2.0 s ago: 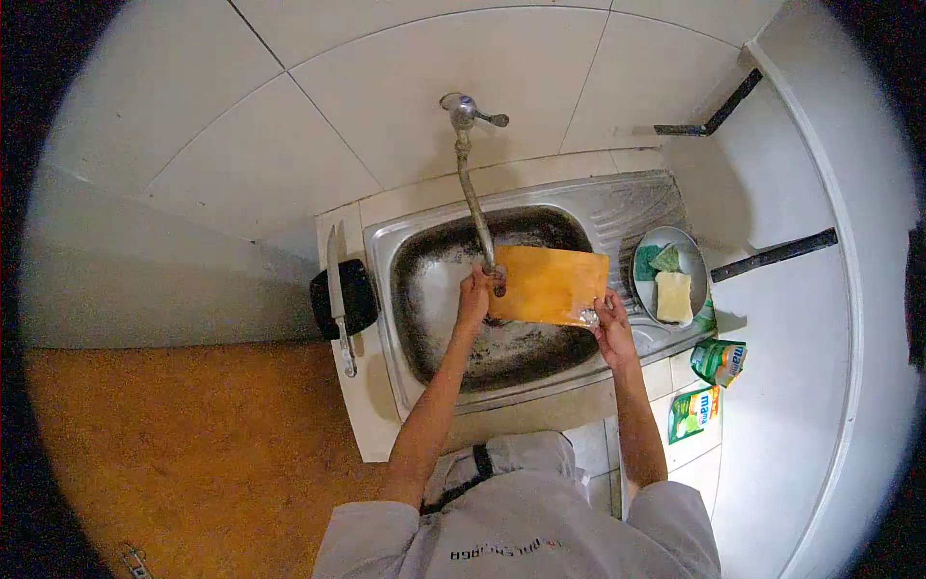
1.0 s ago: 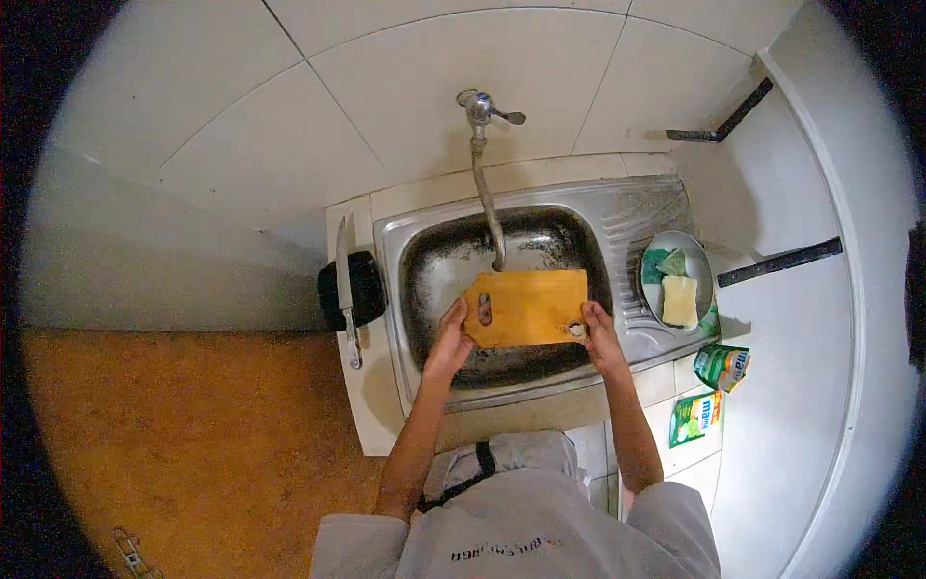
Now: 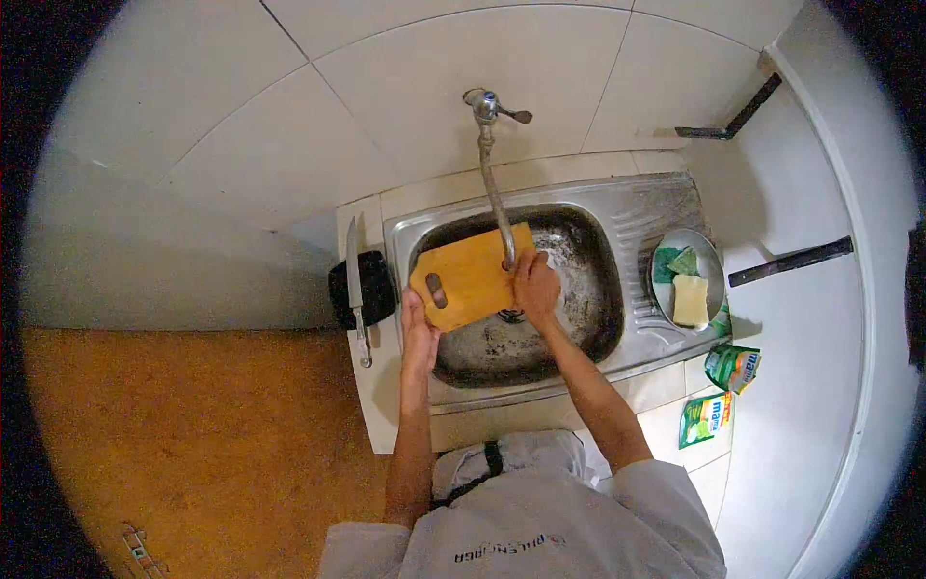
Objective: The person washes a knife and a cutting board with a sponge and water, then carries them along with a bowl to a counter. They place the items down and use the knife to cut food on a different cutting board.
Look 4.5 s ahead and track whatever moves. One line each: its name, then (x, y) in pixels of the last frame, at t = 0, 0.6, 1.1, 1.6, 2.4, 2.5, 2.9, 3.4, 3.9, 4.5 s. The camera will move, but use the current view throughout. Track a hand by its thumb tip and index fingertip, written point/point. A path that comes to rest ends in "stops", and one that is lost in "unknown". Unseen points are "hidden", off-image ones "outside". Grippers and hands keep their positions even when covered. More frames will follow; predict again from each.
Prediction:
orange wooden cutting board: (472, 276) (552, 263) (520, 295) (501, 318) (509, 345) (506, 347) (498, 351) (535, 335) (631, 321) (592, 310)
metal faucet lever: (515, 114) (515, 114) (515, 114) (515, 114) (515, 114) (485, 112) (477, 113) stops
left hand: (411, 295)/(419, 278) (493, 252)/(499, 242) (475, 290)/(475, 280) (454, 319)/(452, 308) (451, 352)/(457, 341) (451, 359)/(456, 348) (445, 369)/(447, 354) (466, 356)/(475, 335) (483, 345)/(495, 341) (494, 348)/(503, 354)
right hand: (514, 268)/(536, 256) (600, 266)/(599, 277) (553, 157)/(553, 139) (486, 196)/(476, 165) (492, 205)/(502, 160) (463, 159)/(484, 121) (524, 190)/(529, 168) (589, 309)/(589, 311) (662, 326)/(679, 301) (627, 313)/(631, 304)

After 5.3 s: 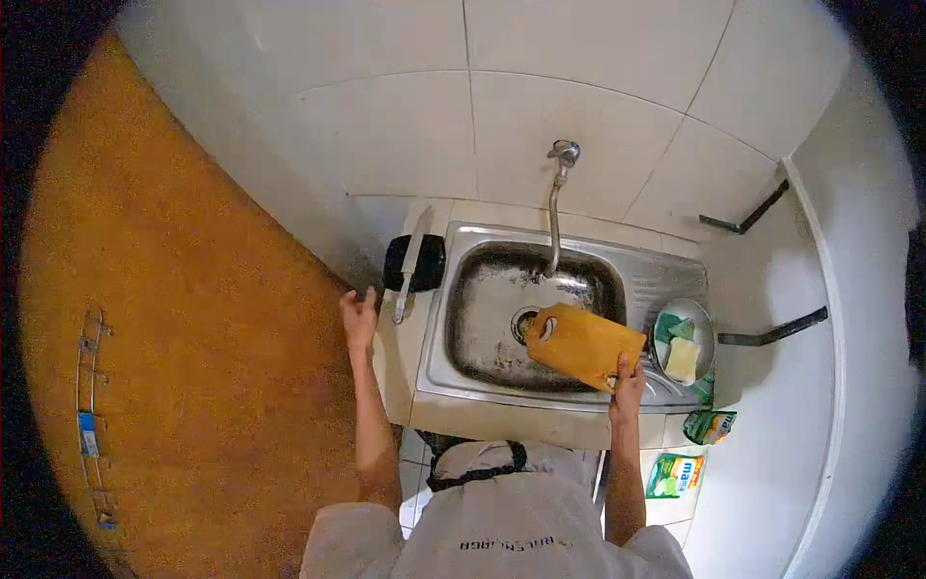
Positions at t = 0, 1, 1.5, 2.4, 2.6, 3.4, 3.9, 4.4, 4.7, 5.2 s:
orange wooden cutting board: (584, 347) (589, 370) (578, 400) outside outside outside outside outside outside outside
black square bowl: (414, 262) (418, 275) (459, 298) (571, 533) outside outside outside outside outside outside
long silver-handled knife: (411, 263) (417, 264) (461, 276) (596, 521) outside outside outside outside outside outside
left hand: (369, 292)/(353, 291) (397, 296)/(388, 293) (421, 319)/(420, 313) (535, 514)/(539, 509) outside outside outside outside outside outside
right hand: (625, 355)/(621, 351) (627, 383)/(624, 377) (613, 426)/(614, 416) outside outside outside outside outside outside outside

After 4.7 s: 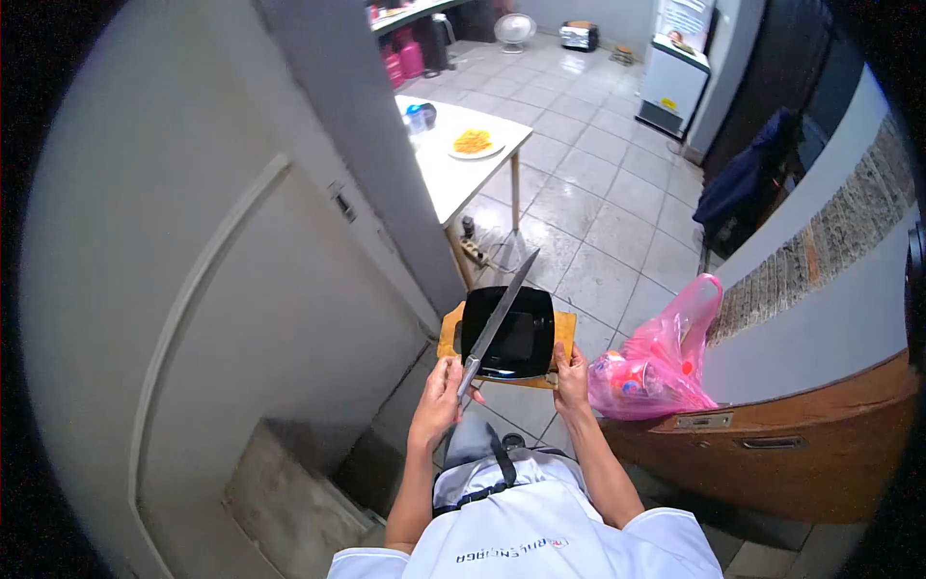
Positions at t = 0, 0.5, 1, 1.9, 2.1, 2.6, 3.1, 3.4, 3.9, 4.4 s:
orange wooden cutting board: (508, 343) (536, 237) (586, 168) (609, 67) (595, 45) (541, 15) outside outside outside outside
black square bowl: (508, 333) (542, 227) (592, 161) (615, 63) (598, 41) (541, 12) outside outside outside outside
long silver-handled knife: (498, 318) (532, 193) (583, 129) (599, 29) (581, 12) outside outside outside outside outside
left hand: (456, 361)/(466, 373) (501, 221)/(494, 218) (564, 144)/(556, 148) (590, 37)/(582, 45) (575, 22)/(567, 27) (524, 0)/(519, 4) outside outside outside outside
right hand: (558, 346)/(550, 340) (579, 255)/(574, 255) (623, 182)/(615, 187) (633, 73)/(634, 73) (618, 49)/(619, 49) (562, 13)/(559, 15) outside outside outside outside

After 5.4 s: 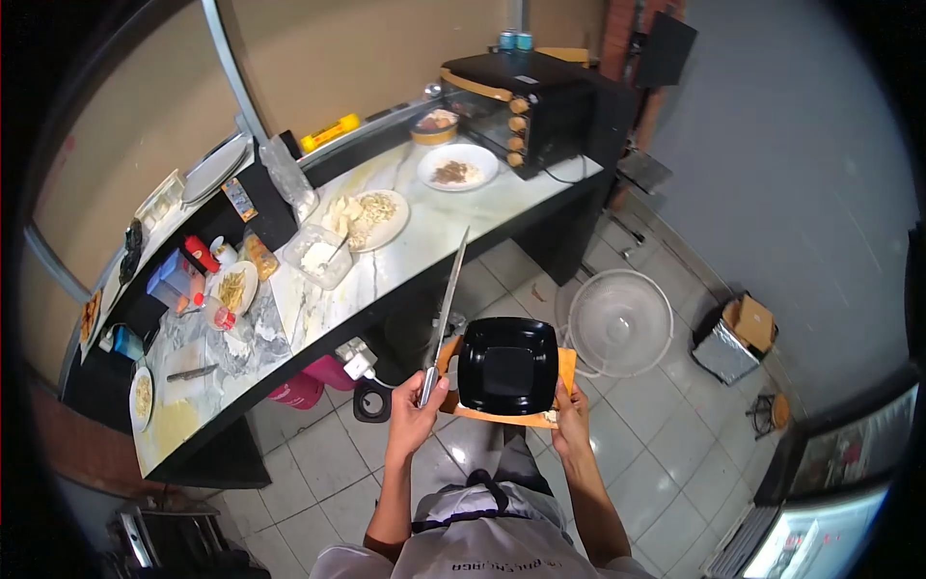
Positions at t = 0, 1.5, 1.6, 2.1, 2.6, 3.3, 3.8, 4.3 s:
orange wooden cutting board: (505, 382) (418, 179) (411, 174) (384, 178) (375, 188) (364, 194) (350, 192) (350, 192)
black square bowl: (508, 366) (413, 160) (404, 157) (374, 166) (365, 177) (356, 179) (346, 178) (346, 178)
long silver-handled knife: (444, 314) (370, 186) (364, 184) (358, 188) (349, 194) (342, 189) (350, 175) (358, 174)
left hand: (446, 382)/(436, 399) (382, 188)/(382, 198) (379, 184)/(380, 193) (373, 182)/(375, 188) (361, 187)/(366, 195) (348, 181)/(355, 187) (358, 167)/(360, 174) (368, 166)/(363, 171)
right hand: (560, 378)/(550, 374) (441, 154)/(437, 157) (432, 148)/(428, 152) (397, 151)/(394, 157) (385, 160)/(384, 167) (376, 170)/(380, 171) (359, 165)/(360, 174) (366, 168)/(365, 168)

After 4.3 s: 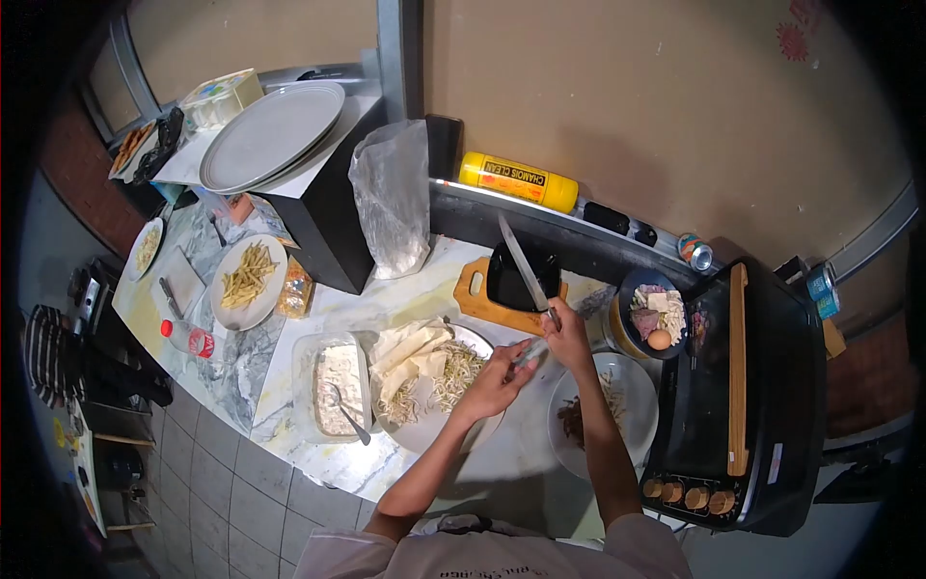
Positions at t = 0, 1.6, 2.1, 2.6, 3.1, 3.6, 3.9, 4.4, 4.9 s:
long silver-handled knife: (532, 284) (515, 247) (515, 247) (515, 247) (515, 247) (515, 247) (515, 247) (515, 247) hidden
dark-handled kitchen knife: (171, 300) (171, 300) (171, 300) (171, 300) (171, 300) (171, 300) (171, 300) (195, 292) (194, 288)
left hand: (533, 367)/(527, 344) (501, 480)/(507, 443) (435, 545)/(435, 513) (265, 553)/(255, 539) (185, 456)/(184, 446) (146, 335)/(147, 326) (149, 287)/(151, 276) (163, 278)/(167, 269) (162, 284)/(165, 281)
right hand: (542, 318)/(541, 314) (534, 395)/(524, 389) (489, 514)/(471, 505) (296, 546)/(293, 537) (219, 444)/(221, 439) (173, 347)/(178, 343) (179, 332)/(182, 325) (154, 318)/(160, 313) (157, 300)/(166, 301)

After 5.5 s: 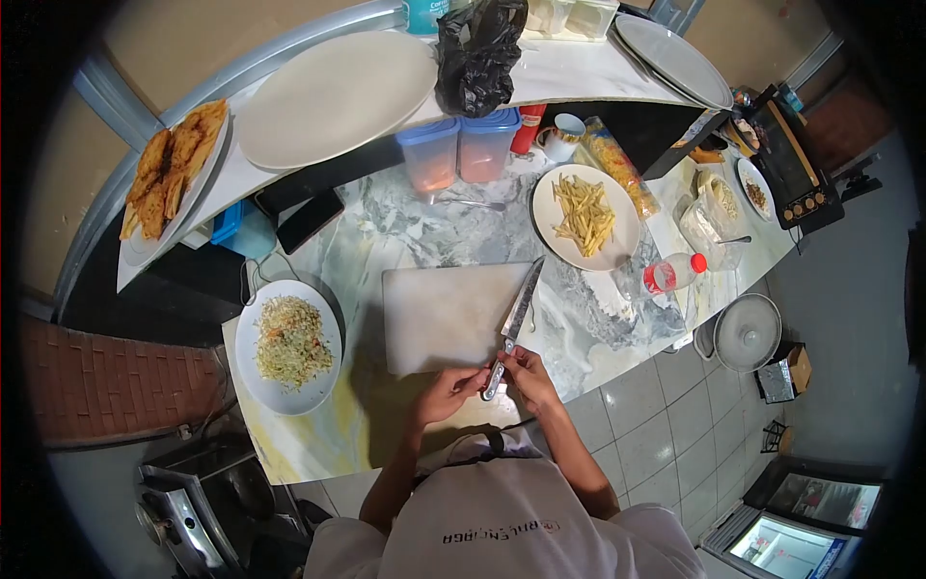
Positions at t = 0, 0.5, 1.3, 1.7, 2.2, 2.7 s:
white plastic cutting board: (459, 318) (460, 316) (457, 316) (460, 305) (450, 299) (445, 299)
dark-handled kitchen knife: (512, 327) (526, 305) (529, 295) (511, 315) (546, 287) (544, 303)
left hand: (481, 380)/(488, 373) (408, 348)/(383, 321) (447, 372)/(403, 313) (412, 345)/(390, 281) (516, 359)/(509, 336) (517, 364)/(515, 345)
right hand: (501, 354)/(498, 358) (535, 355)/(541, 353) (534, 332)/(548, 329) (523, 354)/(530, 353) (548, 333)/(552, 340) (551, 350)/(553, 356)

